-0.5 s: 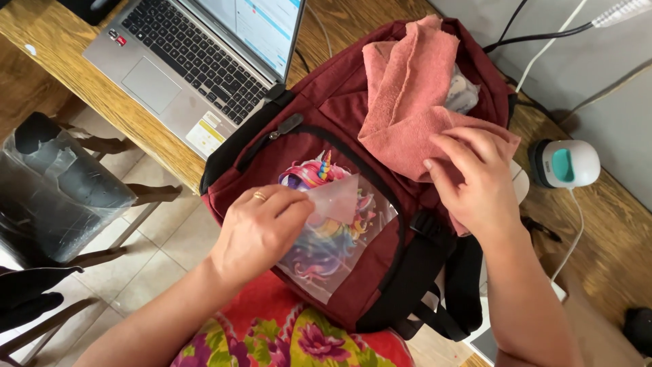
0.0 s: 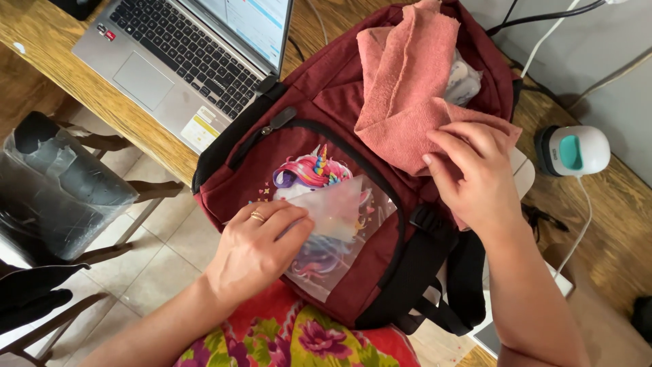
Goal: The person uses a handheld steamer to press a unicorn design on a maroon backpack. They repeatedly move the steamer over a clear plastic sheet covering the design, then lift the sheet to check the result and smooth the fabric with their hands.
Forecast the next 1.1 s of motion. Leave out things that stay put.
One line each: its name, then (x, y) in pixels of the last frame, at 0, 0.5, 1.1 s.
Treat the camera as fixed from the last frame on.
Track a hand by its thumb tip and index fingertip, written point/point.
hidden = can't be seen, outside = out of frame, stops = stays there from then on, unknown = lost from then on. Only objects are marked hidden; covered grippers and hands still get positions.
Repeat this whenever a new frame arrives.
left hand: (303, 229)/(309, 225) (297, 240)/(303, 233) (292, 250)/(299, 243)

